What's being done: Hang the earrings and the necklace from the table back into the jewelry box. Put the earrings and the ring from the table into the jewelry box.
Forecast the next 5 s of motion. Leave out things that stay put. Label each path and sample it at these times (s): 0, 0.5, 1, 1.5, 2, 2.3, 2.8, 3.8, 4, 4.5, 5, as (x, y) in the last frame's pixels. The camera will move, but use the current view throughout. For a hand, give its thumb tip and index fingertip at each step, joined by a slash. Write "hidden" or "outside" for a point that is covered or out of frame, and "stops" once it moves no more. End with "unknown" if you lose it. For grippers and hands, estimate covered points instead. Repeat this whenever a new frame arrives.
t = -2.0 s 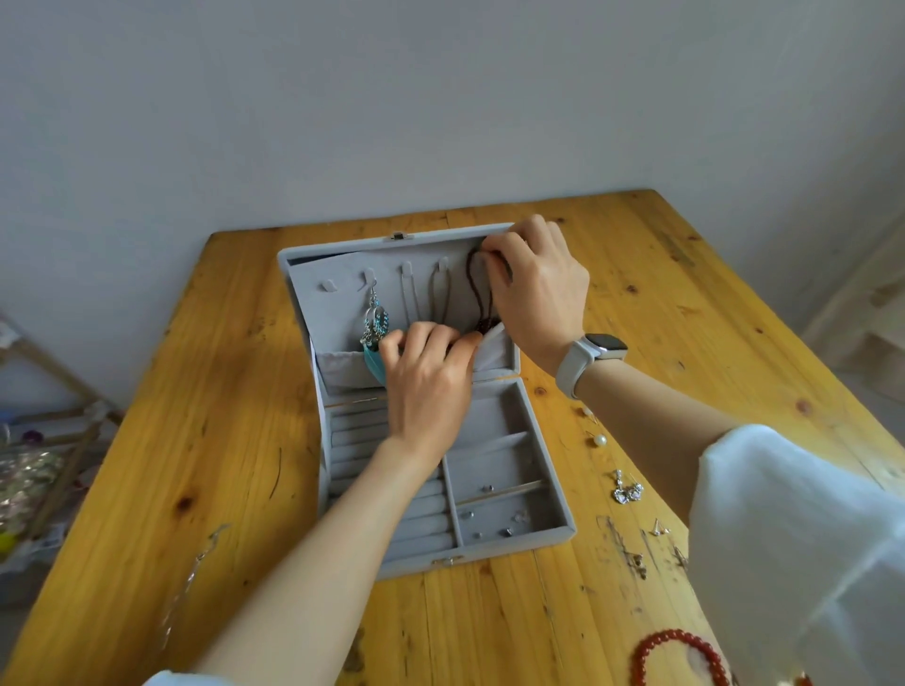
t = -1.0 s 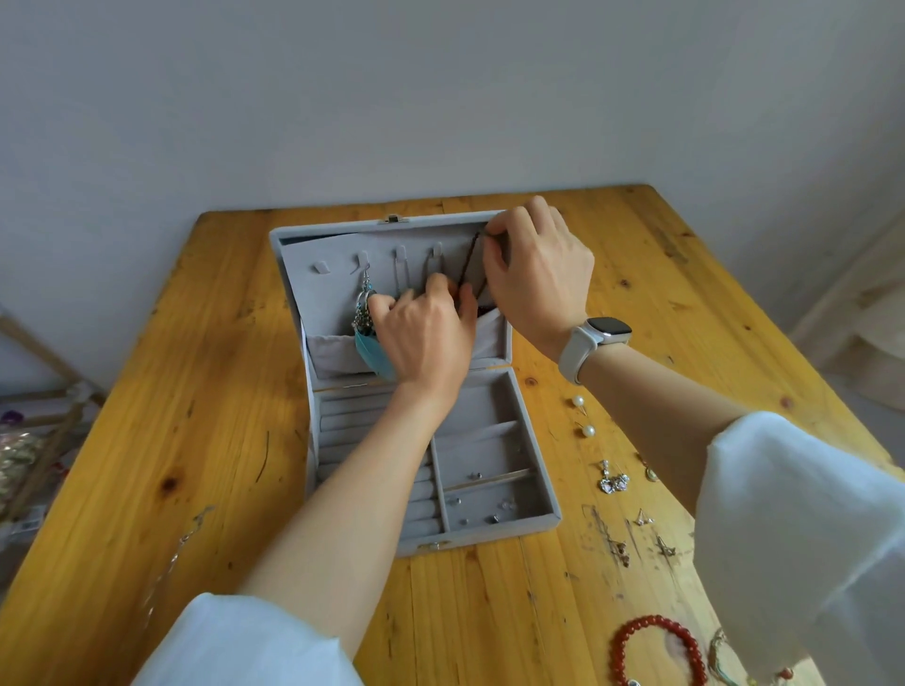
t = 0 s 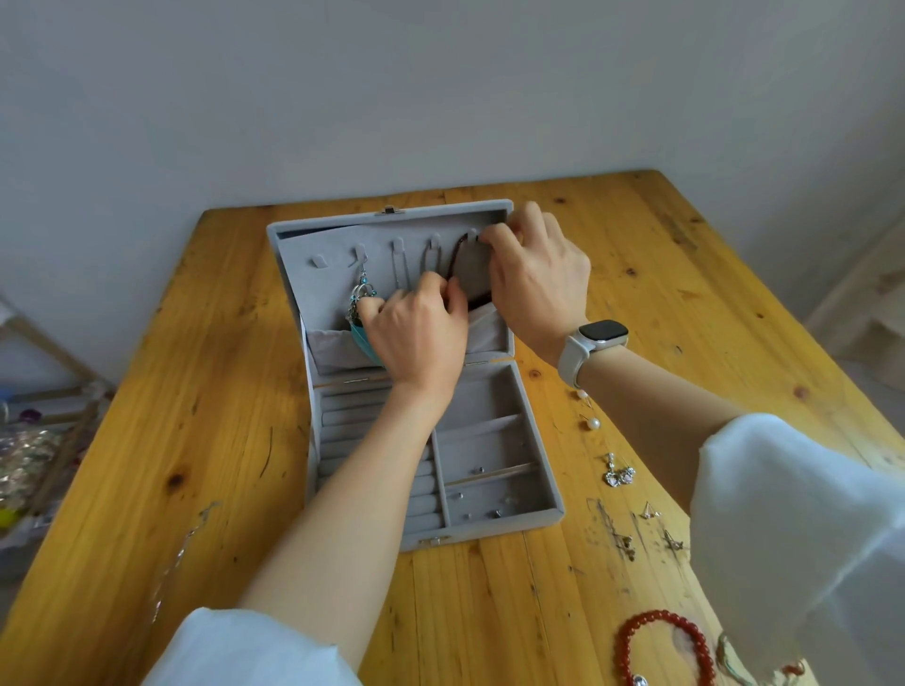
gold and pearl earring: hidden hidden (645, 430) (603, 479) (552, 538) (479, 609) (383, 407) (406, 386) (407, 390) (403, 395) (399, 400)
gold and pearl earring: hidden hidden (668, 430) (624, 483) (567, 552) (487, 630) (446, 407) (412, 387) (411, 392) stops
left hand: (446, 285)/(440, 307) (453, 325)/(451, 308) (605, 575)/(607, 531) (594, 589)/(594, 551) (520, 552)/(535, 544) (468, 597)/(475, 597) (372, 394)/(384, 388) (395, 390)/(403, 373) (394, 391)/(403, 377) (408, 428)/(419, 400) (589, 582)/(596, 550)
right hand: (510, 252)/(502, 243) (518, 311)/(502, 270) (678, 515)/(653, 496) (638, 405)/(626, 395) (553, 538)/(557, 522) (483, 613)/(484, 605) (453, 402)/(443, 392) (413, 384)/(420, 383) (417, 387)/(414, 386) (455, 418)/(432, 396) (727, 442)/(707, 422)

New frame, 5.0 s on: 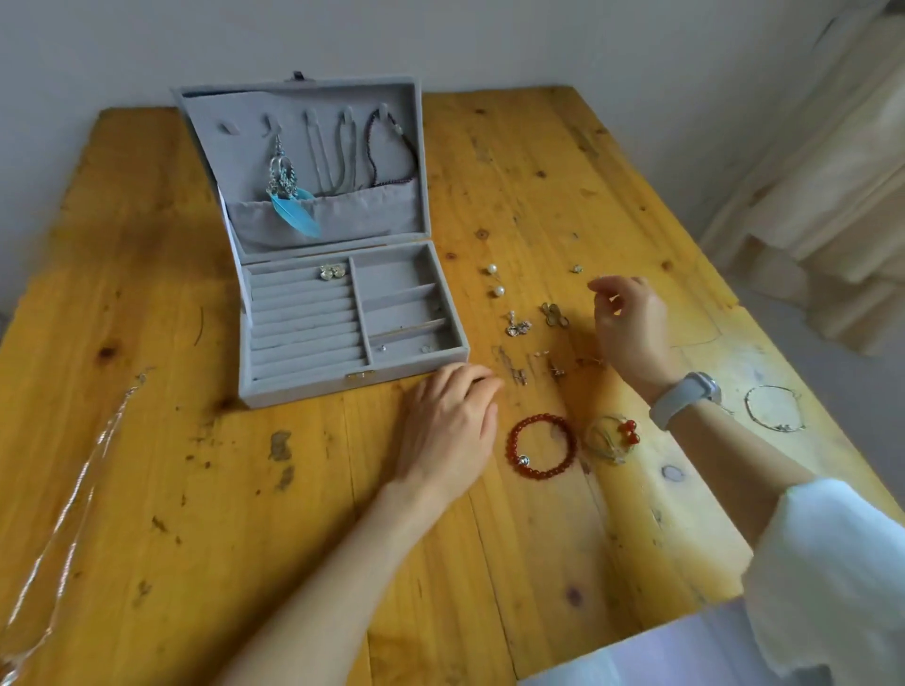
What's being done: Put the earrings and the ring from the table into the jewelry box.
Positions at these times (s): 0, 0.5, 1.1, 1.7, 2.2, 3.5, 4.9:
round silver stud earring: (575, 267) (568, 277) (420, 444) (338, 479) (334, 472) (292, 286) (292, 302)
round silver stud earring: (595, 287) (534, 343) (427, 441) (401, 468) (409, 464) (347, 296) (330, 293)
left hand: (490, 401)/(498, 383) (495, 399)/(501, 383) (416, 446)/(424, 434) (330, 474)/(341, 465) (331, 479)/(336, 448) (282, 283)/(285, 278) (276, 301)/(285, 291)
right hand: (602, 295)/(590, 284) (579, 276)/(567, 274) (422, 450)/(420, 424) (411, 487)/(390, 463) (406, 484)/(405, 451) (346, 294)/(343, 285) (329, 291)/(326, 282)

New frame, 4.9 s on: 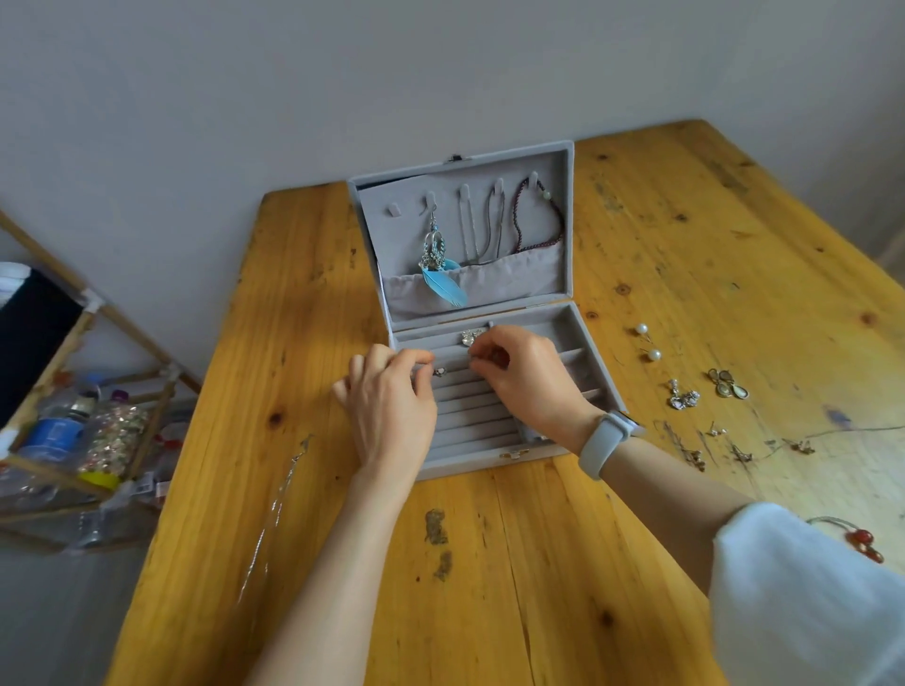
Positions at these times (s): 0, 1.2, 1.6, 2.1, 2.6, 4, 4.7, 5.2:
round silver stud earring: (471, 358) (447, 367) (446, 369) hidden hidden (447, 370) stops
silver round drop earring: (676, 399) (676, 399) (676, 399) (676, 399) (676, 399) (561, 449) (404, 446) (393, 416)
silver round drop earring: (692, 397) (692, 397) (692, 397) (692, 397) (692, 397) (575, 453) (525, 430) (491, 400)
left hand: (423, 369)/(430, 359) (415, 401)/(431, 376) (414, 401)/(430, 376) (415, 403)/(432, 376) (421, 407)/(432, 371) (553, 445)/(560, 435) (398, 423)/(402, 424) (400, 420)/(404, 392)
right hand: (474, 359)/(470, 349) (455, 362)/(447, 357) (447, 364)/(452, 359) (469, 372)/(448, 370) (488, 379)/(463, 354) (558, 454)/(558, 445) (522, 422)/(522, 422) (496, 395)/(483, 383)

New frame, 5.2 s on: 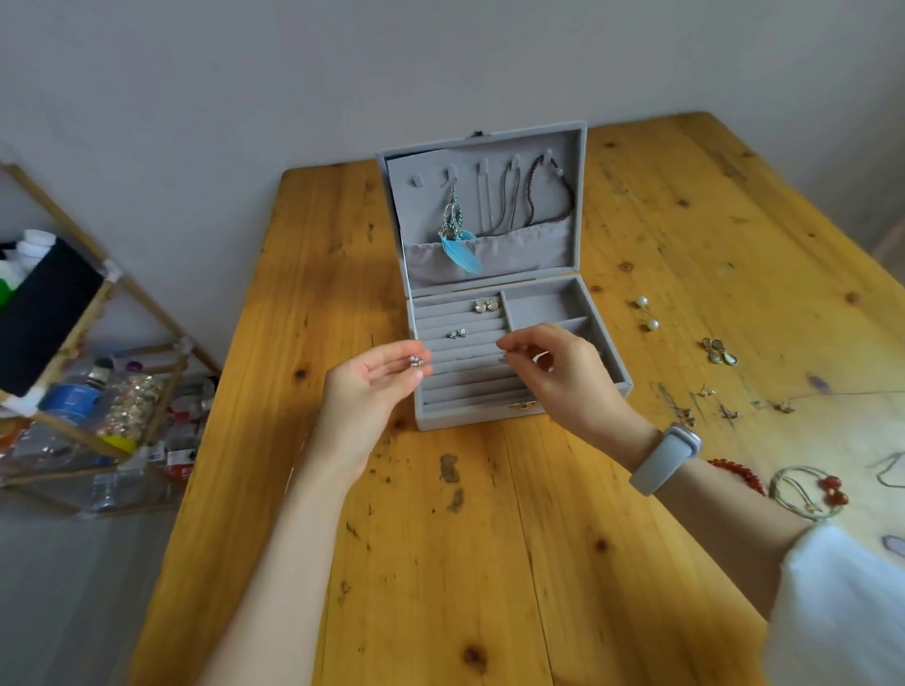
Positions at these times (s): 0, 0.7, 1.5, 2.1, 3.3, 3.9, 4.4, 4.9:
silver round drop earring: (416, 364) (415, 376) (433, 380) (429, 375) stops
silver round drop earring: (503, 355) (493, 381) (475, 386) (463, 374) (441, 372) stops
gold teardrop earring: (711, 351) (711, 351) (711, 351) (711, 351) (711, 351) (708, 352) (705, 352) (621, 378)
gold teardrop earring: (725, 354) (725, 354) (725, 354) (725, 354) (725, 354) (725, 354) (716, 354) (631, 377)
left hand: (421, 371)/(426, 344) (419, 373)/(424, 355) (432, 358)/(443, 352) (429, 351)/(436, 340) (420, 370)/(424, 353) (567, 362)/(569, 341) (640, 382)/(631, 346) (610, 375)/(625, 368)
right hand: (508, 351)/(495, 341) (497, 372)/(485, 366) (474, 367)/(460, 366) (461, 353)/(449, 353) (449, 361)/(434, 349) (630, 341)/(609, 333) (710, 345)/(693, 342) (617, 380)/(620, 373)

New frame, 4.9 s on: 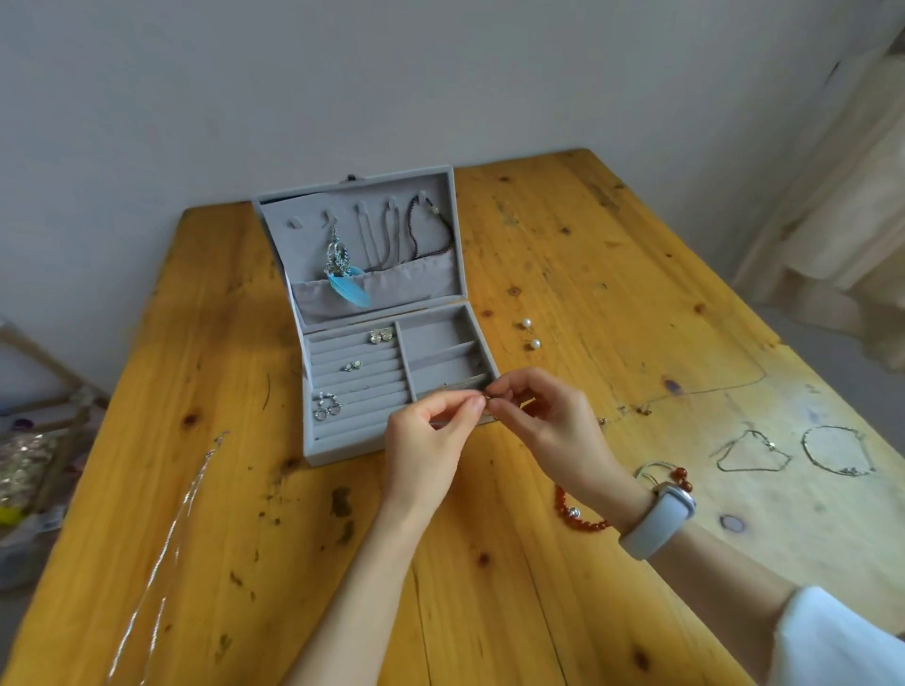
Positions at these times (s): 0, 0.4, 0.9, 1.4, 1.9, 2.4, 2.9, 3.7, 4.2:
gold teardrop earring: (484, 399) (377, 413) (383, 410) (379, 398) (378, 394) (389, 383) (391, 383) (377, 391) (377, 391)
gold teardrop earring: (491, 397) (423, 408) (407, 402) (395, 388) (391, 391) hidden hidden (394, 386) (394, 386)
tiny stud earring: (582, 402) (582, 402) hidden hidden hidden hidden hidden hidden (562, 407)
left hand: (478, 396)/(488, 389) (375, 404)/(382, 401) (381, 381)/(385, 385) (367, 366)/(374, 377) (363, 363)/(368, 365) (379, 407)/(382, 386) (379, 405)/(385, 388) (522, 496)/(518, 467) (519, 482)/(519, 460)
right hand: (485, 401)/(484, 395) (426, 397)/(424, 398) (389, 387)/(389, 391) (391, 368)/(390, 383) (394, 365)/(402, 369) (416, 385)/(398, 375) (417, 395)/(403, 391) (586, 398)/(582, 386) (563, 404)/(552, 407)

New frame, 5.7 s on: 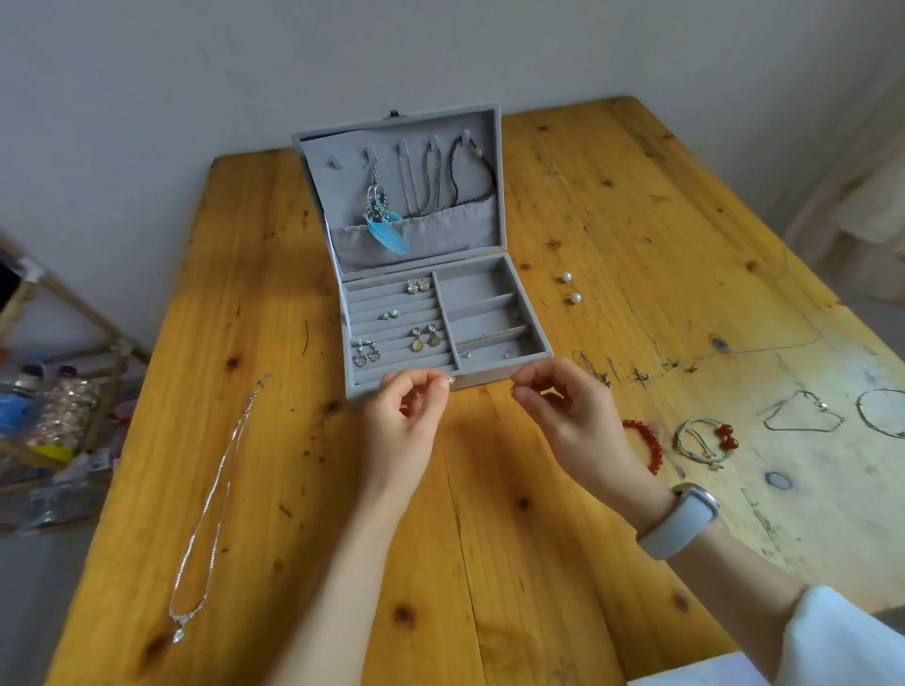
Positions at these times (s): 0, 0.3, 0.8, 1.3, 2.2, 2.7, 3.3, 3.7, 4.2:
tiny stud earring: (450, 379) (393, 358) stops
tiny stud earring: (515, 385) (464, 355) (454, 347) (450, 339) (398, 358) stops
thin dangling earring: (601, 376) (601, 376) (601, 376) (601, 376) (601, 376) (601, 376) (601, 378) (600, 379) (682, 382)
left hand: (444, 377)/(451, 377) (385, 344)/(395, 356) (380, 354)/(382, 360) (374, 343)/(382, 348) (382, 368)/(381, 361) (376, 374)/(386, 362) (560, 439)/(552, 412) (563, 445)/(554, 412) (598, 369)/(603, 348)
right hand: (512, 390)/(512, 381) (467, 353)/(462, 350) (463, 341)/(454, 337) (456, 335)/(447, 333) (402, 339)/(394, 337) (422, 357)/(404, 358) (602, 368)/(589, 356) (607, 375)/(614, 373) (681, 380)/(687, 382)

